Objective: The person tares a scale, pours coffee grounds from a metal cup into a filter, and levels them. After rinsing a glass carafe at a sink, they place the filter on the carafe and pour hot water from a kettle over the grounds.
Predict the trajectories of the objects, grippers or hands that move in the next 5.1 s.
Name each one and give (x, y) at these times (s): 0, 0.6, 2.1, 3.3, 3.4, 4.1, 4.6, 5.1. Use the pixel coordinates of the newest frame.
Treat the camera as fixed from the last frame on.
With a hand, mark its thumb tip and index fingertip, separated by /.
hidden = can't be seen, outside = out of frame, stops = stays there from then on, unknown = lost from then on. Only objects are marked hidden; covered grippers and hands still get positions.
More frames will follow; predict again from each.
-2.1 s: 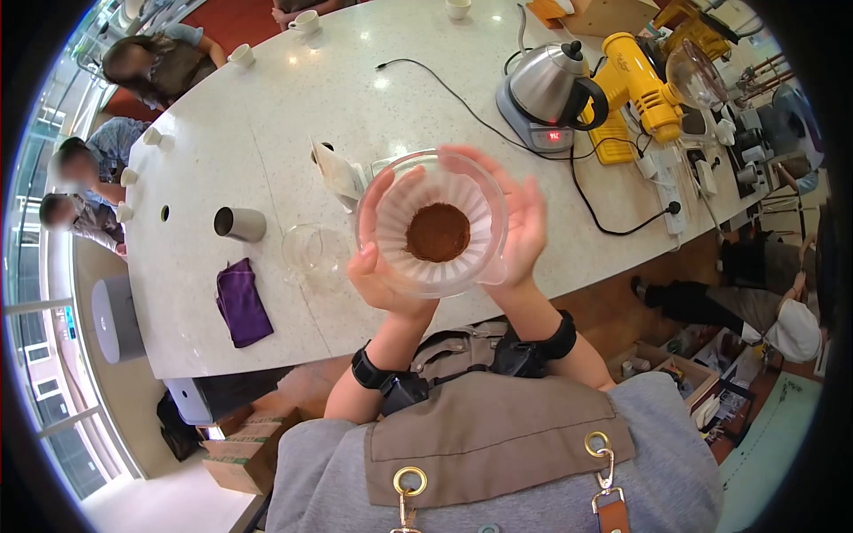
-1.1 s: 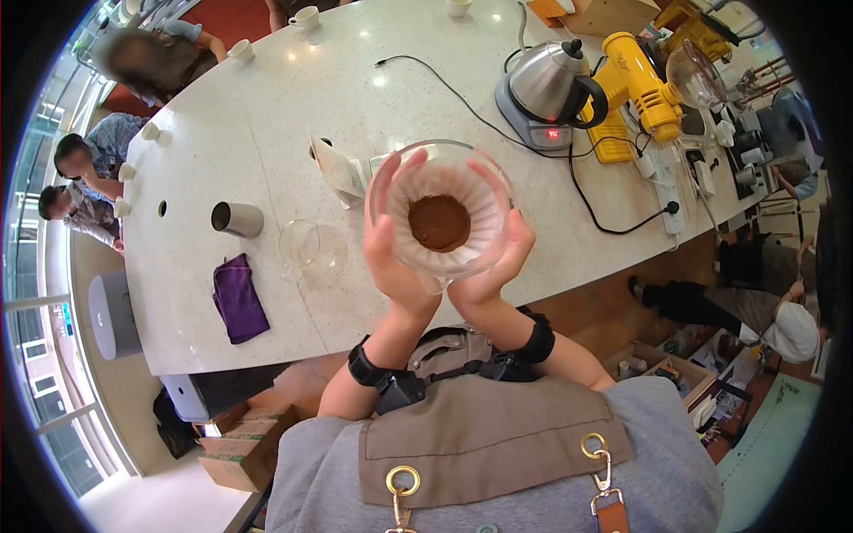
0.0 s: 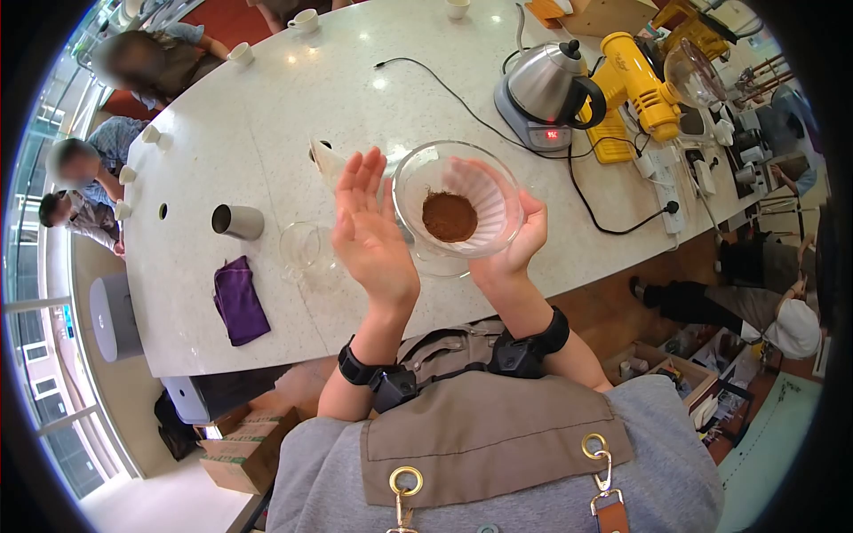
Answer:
glass dripper with paper filter and coffee grounds: (454, 207) (446, 220) (517, 213) (412, 152) (413, 156) (407, 146) stops
clear glass carafe: (312, 253) (312, 253) (298, 245) (407, 184) stops
white cup with black interior: hidden hidden (485, 230) (485, 230) (485, 230) (485, 230) (487, 227) (530, 207)
left hand: (335, 207)/(361, 152) (372, 210)/(402, 157) (319, 270)/(286, 237) (354, 276)/(346, 252) (354, 276)/(348, 254) (424, 234)/(429, 217) (443, 240)/(443, 220) (454, 260)/(446, 227)
right hand: (521, 188)/(468, 157) (520, 201)/(465, 163) (562, 191)/(522, 180) (453, 126)/(413, 114) (453, 129)/(416, 115) (482, 117)/(459, 111) (480, 252)/(475, 193) (526, 232)/(521, 182)

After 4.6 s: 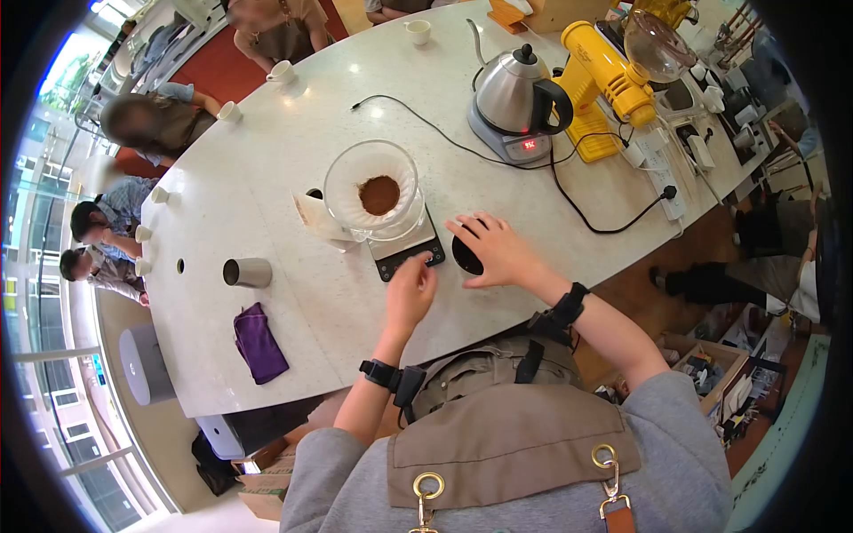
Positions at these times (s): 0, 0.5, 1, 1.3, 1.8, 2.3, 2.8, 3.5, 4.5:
white cup with black interior: (472, 251) (516, 222) stops
clear holder with paper filters: (324, 221) (324, 221) (324, 221) (313, 226) (278, 249) stops
left hand: (430, 269)/(428, 250) (448, 286)/(436, 255) (331, 257)/(321, 267) (315, 236)/(308, 240) (254, 298)/(261, 293) outside unknown
right hand: (468, 275)/(453, 220) (515, 248)/(501, 200) (524, 235)/(521, 203) (517, 239)/(514, 234) (421, 299)/(426, 295) (418, 314)/(420, 311) (418, 313)/(417, 309) (542, 218)/(537, 211) (555, 94)/(555, 93)

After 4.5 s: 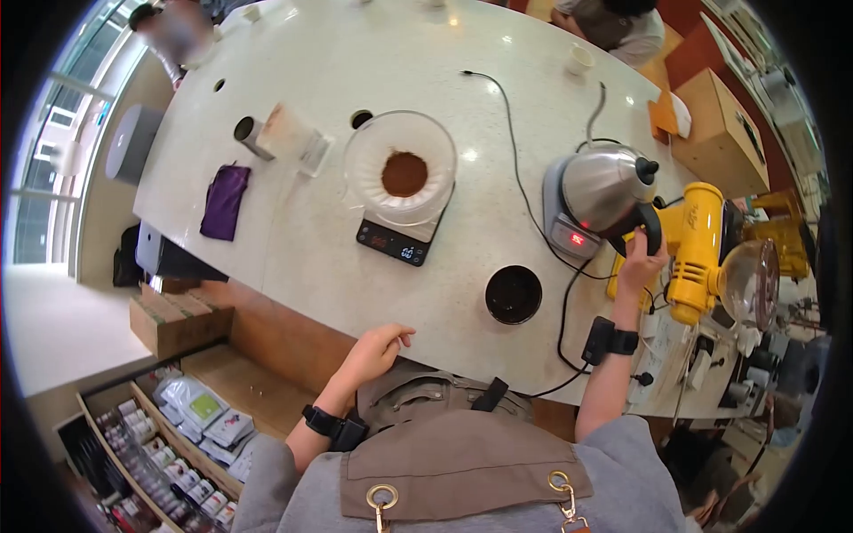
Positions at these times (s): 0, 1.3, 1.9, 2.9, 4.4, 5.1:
steel gooseneck kettle: (606, 189) (676, 375) (659, 350) (629, 305) (566, 266) (558, 266)
left hand: (395, 342)/(412, 333) (356, 269)/(355, 237) (354, 268)/(356, 236) (447, 448)/(468, 438) (567, 342)/(574, 258) (547, 358)/(556, 274)
right hand: (639, 226)/(640, 226) (706, 504)/(674, 515) (705, 486)/(674, 500) (685, 433)/(676, 426) (694, 388)/(692, 336) (690, 391)/(699, 338)

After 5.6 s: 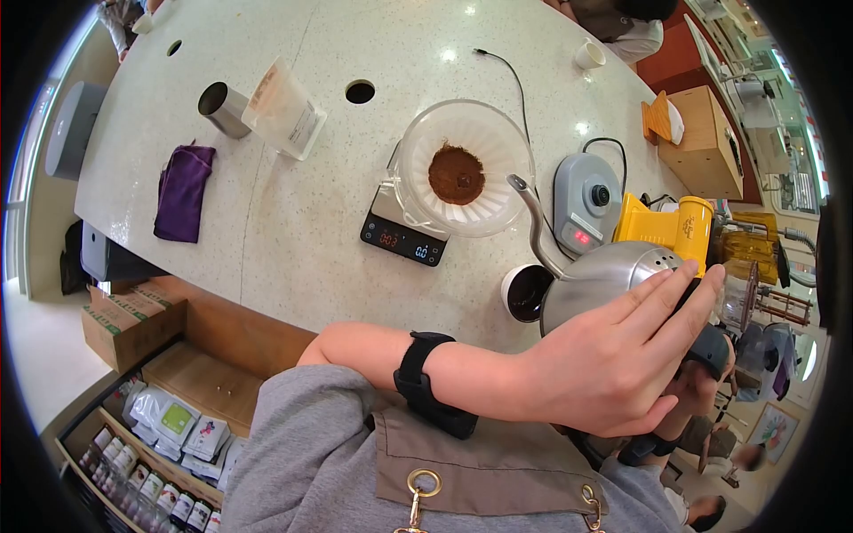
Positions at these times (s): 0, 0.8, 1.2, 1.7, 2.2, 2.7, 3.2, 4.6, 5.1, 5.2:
steel gooseneck kettle: (621, 290) (623, 299) (622, 298) (623, 301) (623, 301) (622, 299) (644, 310) (642, 219) (635, 285) (637, 310)
left hand: (662, 395)/(663, 336) (662, 405)/(658, 351) (664, 399)/(694, 316) (665, 402)/(697, 315) (662, 409)/(697, 322) (665, 406)/(690, 332) (667, 453)/(725, 398) (323, 291)/(310, 270) (481, 321)/(496, 300) (514, 325)/(539, 292)
right hand: (699, 377)/(705, 341) (696, 386)/(710, 346) (700, 391)/(709, 346) (705, 397)/(708, 351) (695, 375)/(700, 344) (686, 363)/(693, 347) (589, 339)/(600, 327) (673, 258)/(669, 259) (670, 333)/(671, 329) (667, 359)/(669, 353)

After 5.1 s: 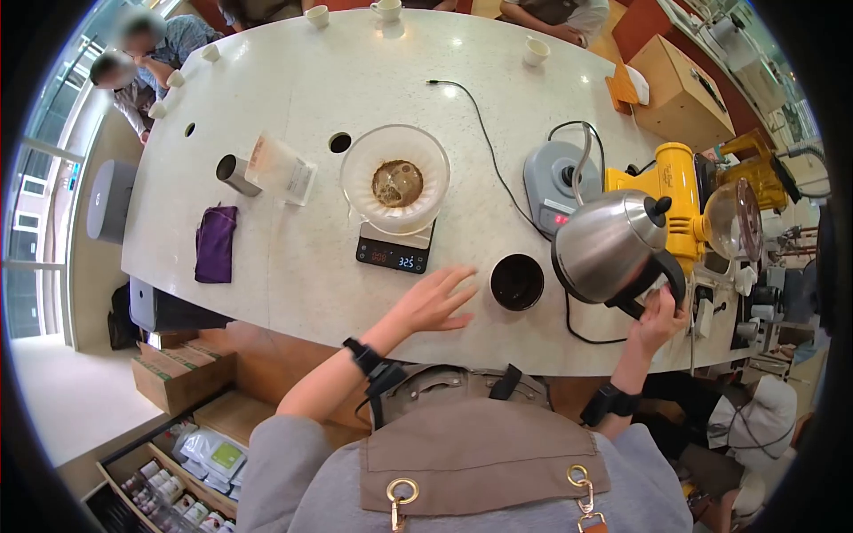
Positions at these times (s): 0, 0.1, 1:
white cup with black interior: (517, 282) (517, 282) (503, 225)
steel gooseneck kettle: (612, 247) (622, 271) (606, 359)
left hand: (468, 314)/(473, 290) (498, 312)/(509, 274) (497, 282)/(501, 246)
right hand: (666, 287)/(665, 282) (672, 316)/(672, 309) (633, 388)/(634, 385)

